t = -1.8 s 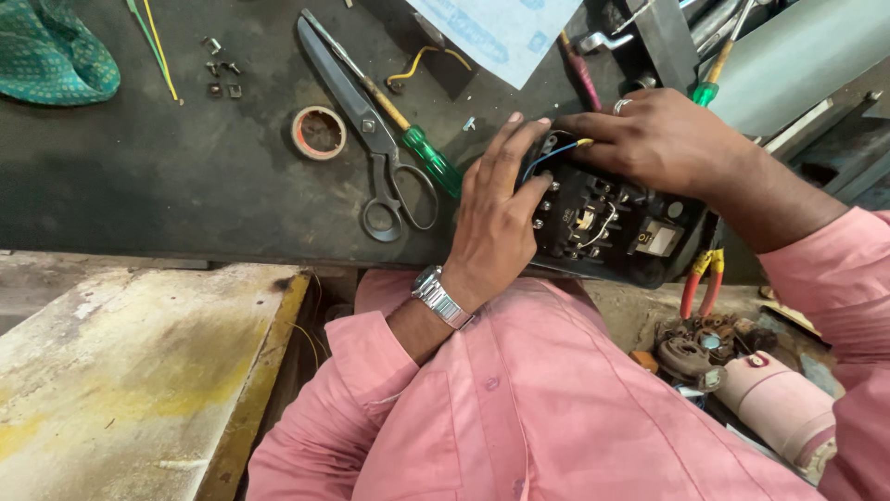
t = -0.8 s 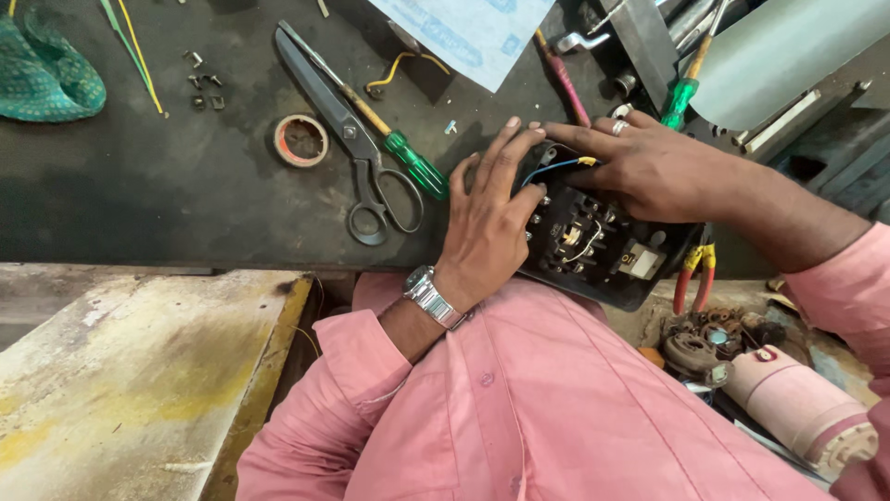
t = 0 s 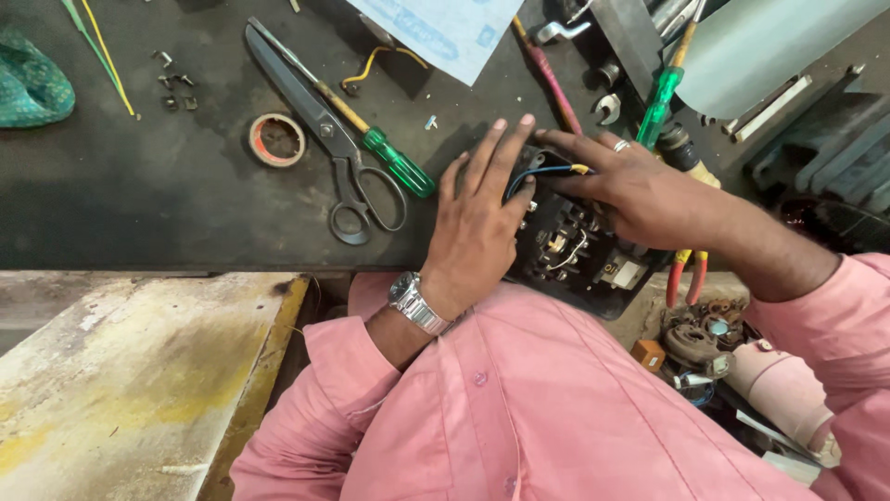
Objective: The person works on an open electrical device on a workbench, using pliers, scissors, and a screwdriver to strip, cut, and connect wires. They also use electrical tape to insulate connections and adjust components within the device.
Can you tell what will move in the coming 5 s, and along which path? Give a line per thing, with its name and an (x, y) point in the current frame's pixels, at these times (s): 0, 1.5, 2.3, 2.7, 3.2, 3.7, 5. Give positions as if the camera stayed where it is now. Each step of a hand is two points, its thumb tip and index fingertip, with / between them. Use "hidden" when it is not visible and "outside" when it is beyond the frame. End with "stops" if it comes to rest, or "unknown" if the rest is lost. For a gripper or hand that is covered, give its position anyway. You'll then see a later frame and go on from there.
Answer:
black electrical starter box: (577, 234) (573, 241) (572, 243) (567, 244) (568, 242) (568, 244) (569, 250)
left hand: (519, 204)/(532, 186) (512, 224)/(520, 208) (511, 219)/(528, 205) (517, 208)/(511, 199) (515, 212)/(518, 186) (519, 214)/(512, 206) (508, 224)/(520, 211)
right hand: (601, 209)/(544, 185) (606, 212)/(531, 195) (604, 222)/(553, 202) (601, 217)/(555, 193) (612, 215)/(560, 191) (612, 220)/(556, 193) (604, 227)/(543, 199)

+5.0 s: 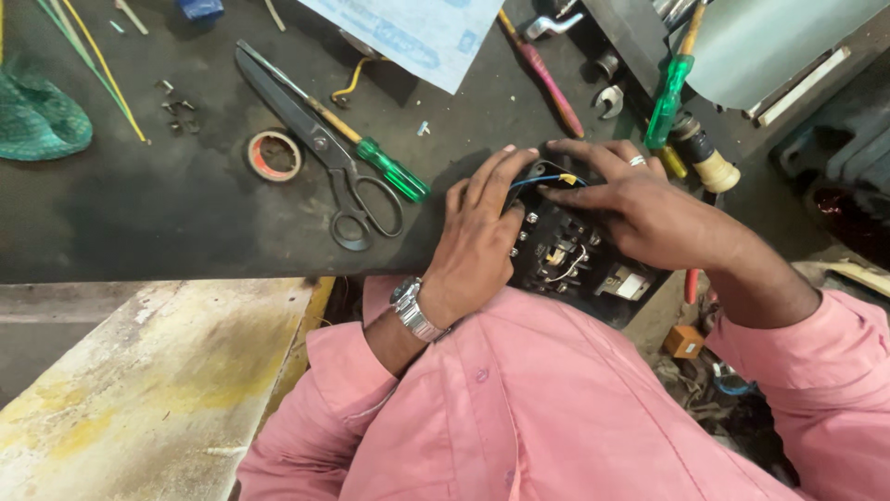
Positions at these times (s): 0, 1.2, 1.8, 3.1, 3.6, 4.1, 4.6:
black electrical starter box: (577, 246) (669, 233) (640, 160) hidden (636, 185) (633, 218) (638, 221)
left hand: (507, 226)/(520, 211) (549, 311)/(554, 295) (463, 295)/(475, 268) (452, 300)/(466, 275) (550, 327)/(570, 253) (584, 295)/(578, 241) (579, 303)/(546, 217)
right hand: (610, 223)/(541, 198) (641, 332)/(643, 319) (705, 242)/(691, 219) unknown

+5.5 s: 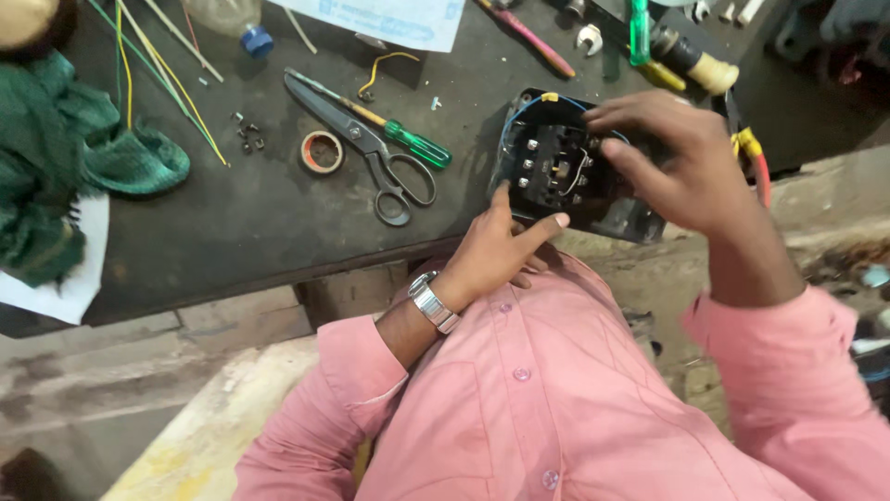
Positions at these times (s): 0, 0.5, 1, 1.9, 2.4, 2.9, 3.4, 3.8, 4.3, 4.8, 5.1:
black electrical starter box: (581, 167) (577, 167) (577, 168) (566, 169) (573, 165) (555, 140) (523, 122) (523, 122) (523, 122) (505, 118) (530, 122)
short yellow wire: (380, 58) (380, 58) (380, 58) (380, 58) (380, 58) (380, 58) (380, 58) (376, 44) (631, 94) (563, 167) (618, 122)
left hand: (557, 220)/(506, 177) (519, 197)/(501, 194) (522, 198)/(496, 191) (506, 223)/(498, 182) (487, 167)/(473, 185) (426, 155)/(422, 153) (238, 191)/(223, 201) (282, 191)/(277, 189) (442, 197)/(448, 162) (452, 127)/(425, 51) (460, 135)/(464, 79)
right hand: (615, 151)/(611, 126) (527, 134)/(512, 124) (529, 141)/(526, 122) (563, 103)/(530, 94) (667, 146)/(673, 128) (652, 132)/(662, 129) (449, 129)/(460, 130) (348, 79)/(350, 69) (614, 101)/(625, 90) (572, 182)/(575, 180) (653, 142)/(653, 132)

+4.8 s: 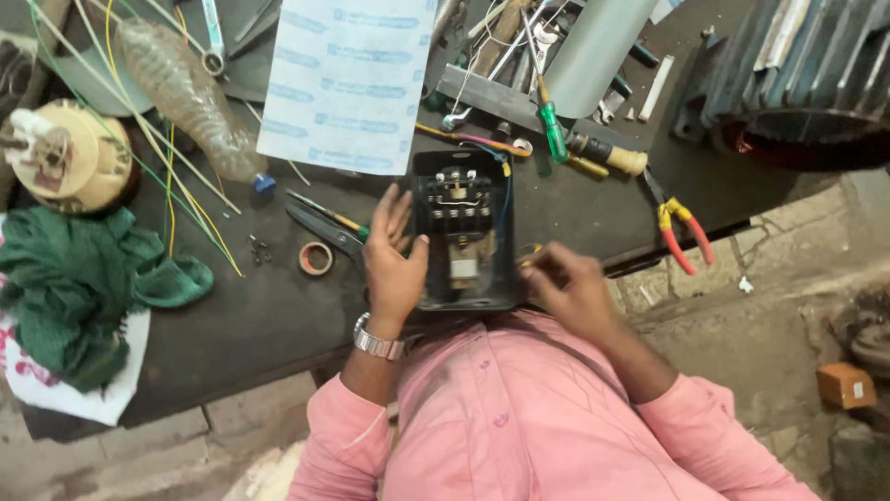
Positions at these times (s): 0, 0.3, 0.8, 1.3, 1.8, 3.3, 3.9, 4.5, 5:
black electrical starter box: (463, 230) (481, 230) (486, 237) (489, 229) (472, 242) stops
short yellow wire: (528, 256) (567, 216) (573, 224) (558, 236) (544, 256) hidden hidden hidden hidden
green-handled screwdriver: (341, 220) (341, 220) (341, 220) (341, 220) (341, 220) (382, 211) (409, 183) (597, 159) (579, 243)
left hand: (424, 241)/(397, 190) (431, 246)/(428, 205) (524, 258)/(470, 200) (512, 257)/(480, 196) (540, 271)/(534, 263) (524, 287)/(517, 283) (545, 284)/(535, 275) (528, 306)/(517, 294) (504, 291)/(494, 290)
right hand: (531, 270)/(533, 268) (583, 233)/(581, 226) (593, 218)/(588, 209) (577, 227)/(583, 208) (554, 238)/(554, 235) (416, 234)/(392, 254) (418, 199)/(389, 207) (569, 186)/(586, 142) (562, 261)/(602, 225)

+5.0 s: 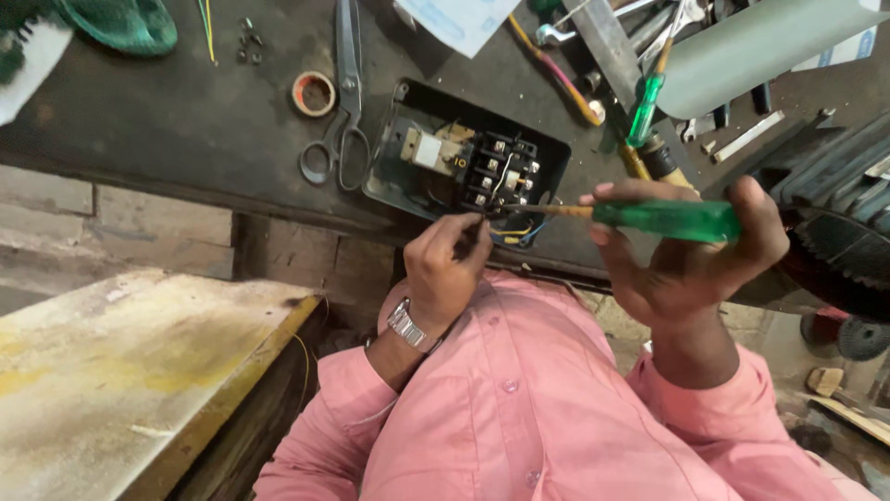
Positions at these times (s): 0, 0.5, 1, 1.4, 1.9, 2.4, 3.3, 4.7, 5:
short yellow wire: hidden (499, 220) (497, 217) (501, 214) (485, 204) (500, 215) (473, 209) (494, 218) (500, 221)
green-handled screwdriver: (619, 214) (534, 183) (475, 208) (509, 196) (508, 192) (500, 190) (479, 203) (485, 202) (491, 200)
left hand: (487, 226)/(479, 219) (487, 217)/(478, 210) (490, 214)/(478, 211) (493, 216)/(483, 210) (492, 212)/(483, 213) (490, 213)/(477, 207) (473, 209)/(461, 201) (483, 209)/(478, 205) (484, 216)/(470, 210)
right hand: (593, 221)/(731, 192) (528, 195)/(606, 135) (496, 215)/(503, 174) (543, 209)/(562, 159) (561, 199)/(575, 165) (548, 225)/(557, 173) (531, 242)/(533, 201) (530, 233)/(542, 196) (549, 225)/(547, 192)

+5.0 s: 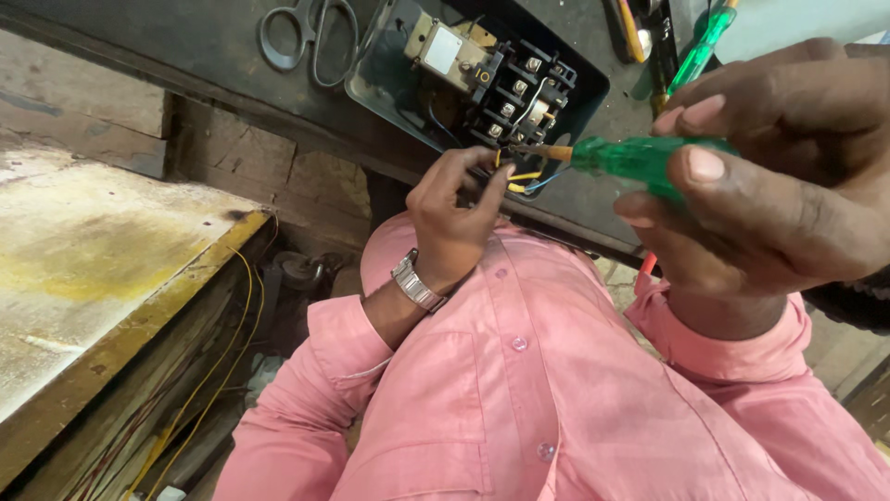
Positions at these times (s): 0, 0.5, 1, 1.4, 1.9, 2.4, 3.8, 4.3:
short yellow wire: (520, 175) (514, 176) (508, 180) (500, 179) (501, 180) (513, 166) (503, 172) (494, 172)
green-handled screwdriver: (601, 156) (610, 147) (600, 136) (604, 154) (593, 144) (592, 147) (582, 159) (573, 159)
left hand: (502, 165)/(489, 154) (497, 163)/(485, 153) (494, 161)/(486, 153) (494, 160)/(486, 157) (492, 161)/(492, 149) (503, 160)/(493, 149) (494, 157)/(490, 145) (485, 152)/(491, 142)
right hand: (629, 202)/(689, 165) (629, 187)/(713, 145) (623, 176)/(704, 128) (626, 208)/(697, 141) (652, 153)/(681, 118) (676, 193)/(697, 133) (642, 204)/(632, 197) (656, 173)/(612, 159)

